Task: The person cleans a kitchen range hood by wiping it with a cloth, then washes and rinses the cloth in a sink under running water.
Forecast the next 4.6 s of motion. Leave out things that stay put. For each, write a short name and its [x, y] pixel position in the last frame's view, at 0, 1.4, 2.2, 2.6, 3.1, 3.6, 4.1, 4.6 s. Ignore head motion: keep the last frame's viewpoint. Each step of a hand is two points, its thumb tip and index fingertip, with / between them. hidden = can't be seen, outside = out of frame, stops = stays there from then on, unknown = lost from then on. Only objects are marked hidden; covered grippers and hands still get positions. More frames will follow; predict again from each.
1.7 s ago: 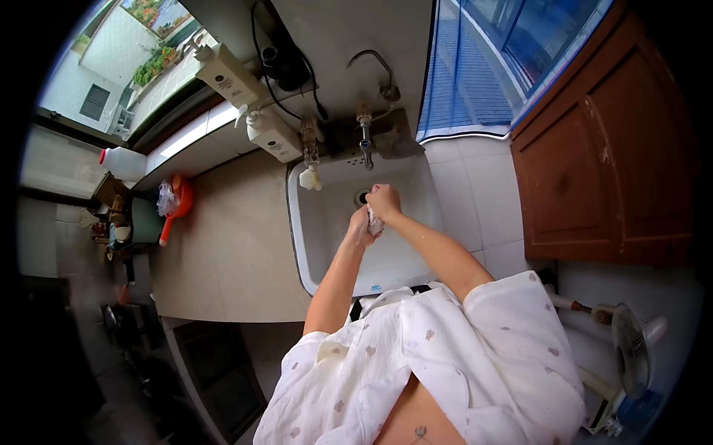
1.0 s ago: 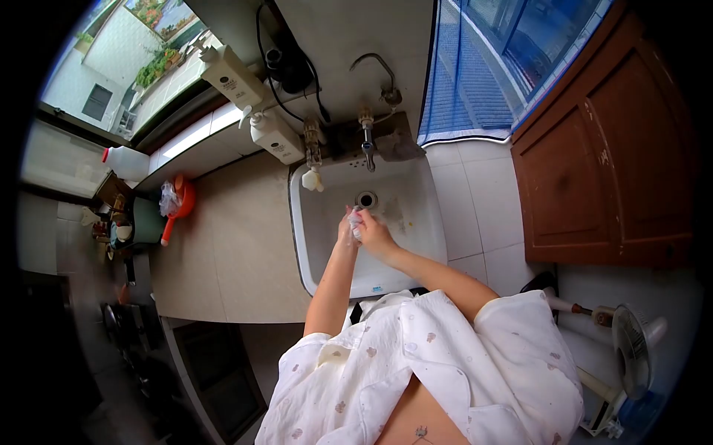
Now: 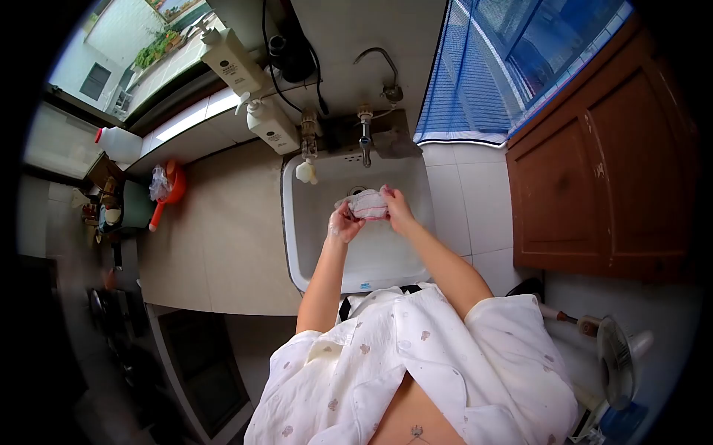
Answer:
white cloth with pink trim: [368, 205] [371, 206] [374, 221] [383, 203] [387, 215] [386, 212] [379, 199] [376, 215]
left hand: [343, 197]/[354, 196] [344, 195]/[348, 196] [368, 200]/[375, 206] [357, 195]/[353, 188] [389, 193]/[391, 185] [374, 196]/[378, 197] [336, 197]/[344, 204] [342, 209]/[342, 203]
right hand: [380, 187]/[376, 191] [386, 191]/[385, 197] [368, 196]/[372, 202] [401, 188]/[400, 196] [391, 218]/[379, 200] [386, 205]/[381, 201] [408, 177]/[412, 174] [394, 199]/[391, 189]

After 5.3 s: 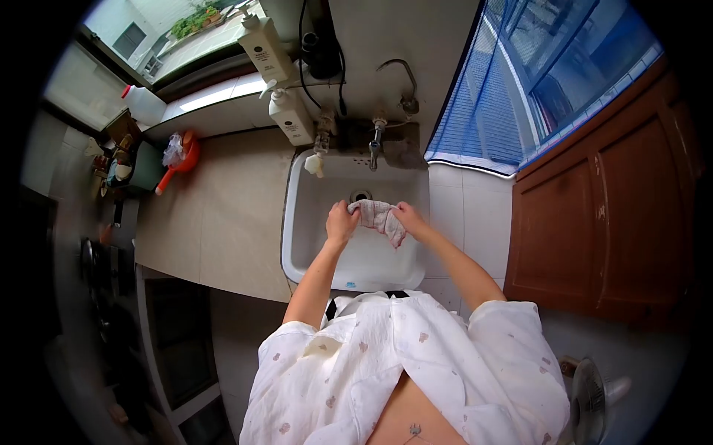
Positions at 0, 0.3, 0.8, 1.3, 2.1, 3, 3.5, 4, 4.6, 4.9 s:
white cloth with pink trim: [379, 218] [362, 211] [259, 306] [189, 395] [110, 341] [72, 280] [50, 232] [49, 274] [47, 275] [46, 246]
left hand: [358, 211]/[348, 211] [368, 224]/[365, 217] [233, 290]/[228, 285] [178, 398]/[182, 390] [105, 338]/[105, 341] [86, 328]/[87, 328] [85, 309]/[85, 308] stops
right hand: [389, 212]/[391, 215] [373, 210]/[367, 208] [259, 306]/[253, 305] [185, 396]/[184, 394] [101, 336]/[101, 338] [67, 274]/[68, 275] [50, 237]/[51, 233] [52, 278]/[50, 279] [51, 285]/[45, 275] [46, 259]/[45, 246]

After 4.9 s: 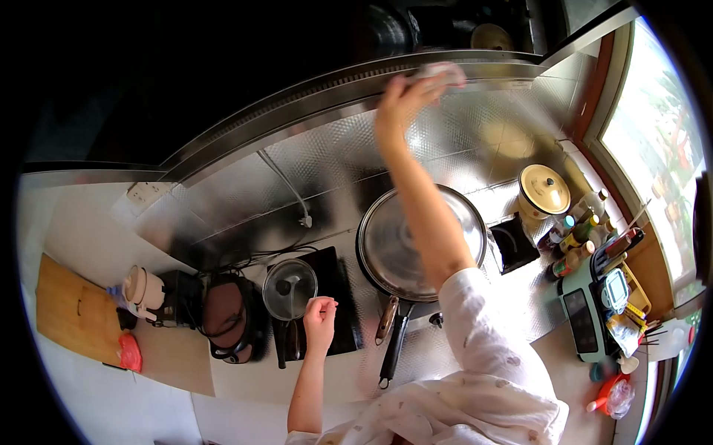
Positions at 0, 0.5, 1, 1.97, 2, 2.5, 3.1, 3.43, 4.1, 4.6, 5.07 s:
white cloth with pink trim: [439, 76] [327, 105] [446, 81] [440, 80] [459, 76] [466, 78] [473, 78] [452, 74] [359, 99] [291, 113] [405, 79]
left hand: [330, 303]/[331, 304] [318, 310]/[321, 310] [318, 317]/[321, 317] [352, 285]/[356, 286] [352, 284]/[356, 286] [341, 291]/[345, 293] [330, 296]/[335, 298] [332, 291]/[336, 293] [310, 311]/[315, 313] [315, 324]/[320, 325] [308, 323]/[311, 325]
right hand: [390, 78]/[438, 69] [285, 118]/[334, 96] [426, 70]/[456, 76] [406, 77]/[454, 75] [416, 74]/[462, 75] [427, 73]/[472, 71] [443, 66]/[484, 75] [414, 79]/[451, 67] [353, 121]/[344, 112] [308, 133]/[294, 128] [414, 100]/[393, 94]

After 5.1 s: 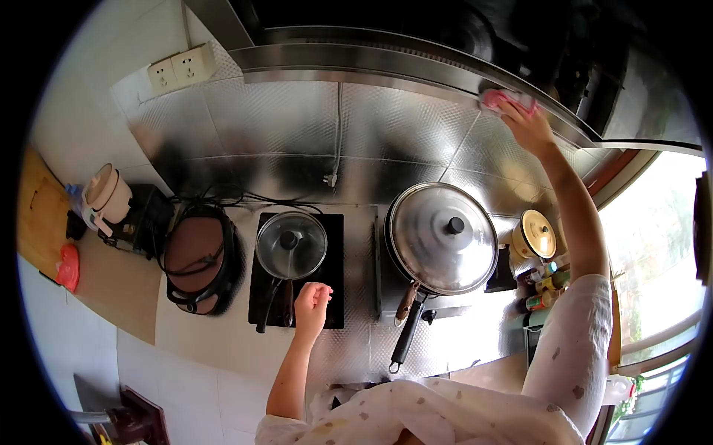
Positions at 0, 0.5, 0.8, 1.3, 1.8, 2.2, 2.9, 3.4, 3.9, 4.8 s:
white cloth with pink trim: [507, 102] [449, 82] [415, 64] [508, 101] [453, 69] [530, 101] [507, 92] [465, 73] [317, 44] [292, 47]
left hand: [323, 288]/[325, 291] [316, 292]/[316, 294] [310, 294]/[311, 296] [307, 300]/[309, 303] [304, 308]/[305, 311] [320, 306]/[320, 309] [332, 327]/[333, 330] [299, 305]/[300, 307] [265, 304]/[267, 306] [231, 303]/[233, 305]
right hand: [504, 121]/[491, 107] [457, 109]/[435, 92] [418, 95]/[401, 78] [498, 121]/[495, 97] [432, 80]/[452, 58] [512, 104]/[520, 93] [488, 98]/[499, 80] [448, 86]/[455, 64] [301, 64]/[301, 42] [284, 68]/[275, 43]

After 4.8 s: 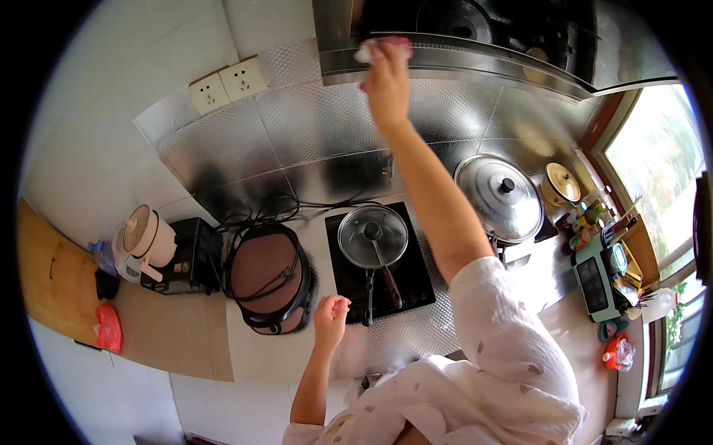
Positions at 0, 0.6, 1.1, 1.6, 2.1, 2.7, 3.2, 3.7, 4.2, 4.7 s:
white cloth with pink trim: [383, 50] [369, 56] [394, 62] [484, 66] [344, 67] outside outside outside outside hidden
left hand: [342, 300]/[343, 302] [344, 295]/[345, 298] [336, 300]/[336, 302] [325, 305]/[327, 308] [320, 313]/[322, 314] [312, 308]/[313, 310] [298, 326]/[300, 328] [320, 324]/[322, 326] [334, 317]/[336, 318] [339, 308]/[340, 310]
right hand: [374, 68]/[369, 46] [352, 75]/[354, 47] [372, 67]/[411, 60] [482, 60]/[503, 69] [305, 83]/[338, 57] outside outside [341, 22]/[311, 4] outside unknown

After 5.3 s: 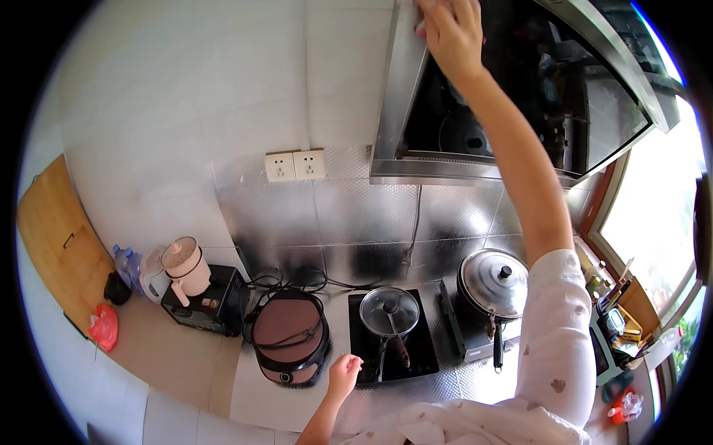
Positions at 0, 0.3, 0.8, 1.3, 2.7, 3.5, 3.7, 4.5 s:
white cloth with pink trim: [437, 16] [392, 127] [412, 39] hidden [426, 57] [594, 95] [484, 48] [469, 85]
left hand: [356, 360]/[356, 361] [353, 362]/[354, 364] [380, 334]/[377, 334] [358, 326]/[356, 325] [356, 348]/[355, 348] [406, 342]/[405, 342] [405, 339]/[405, 340] [402, 344]/[401, 346]
right hand: [417, 18]/[411, 2] [381, 150]/[370, 141] [373, 52]/[374, 46] [381, 6]/[382, 1] [406, 86]/[399, 66] [585, 91]/[599, 86] [464, 66]/[463, 50] [451, 109]/[453, 88]

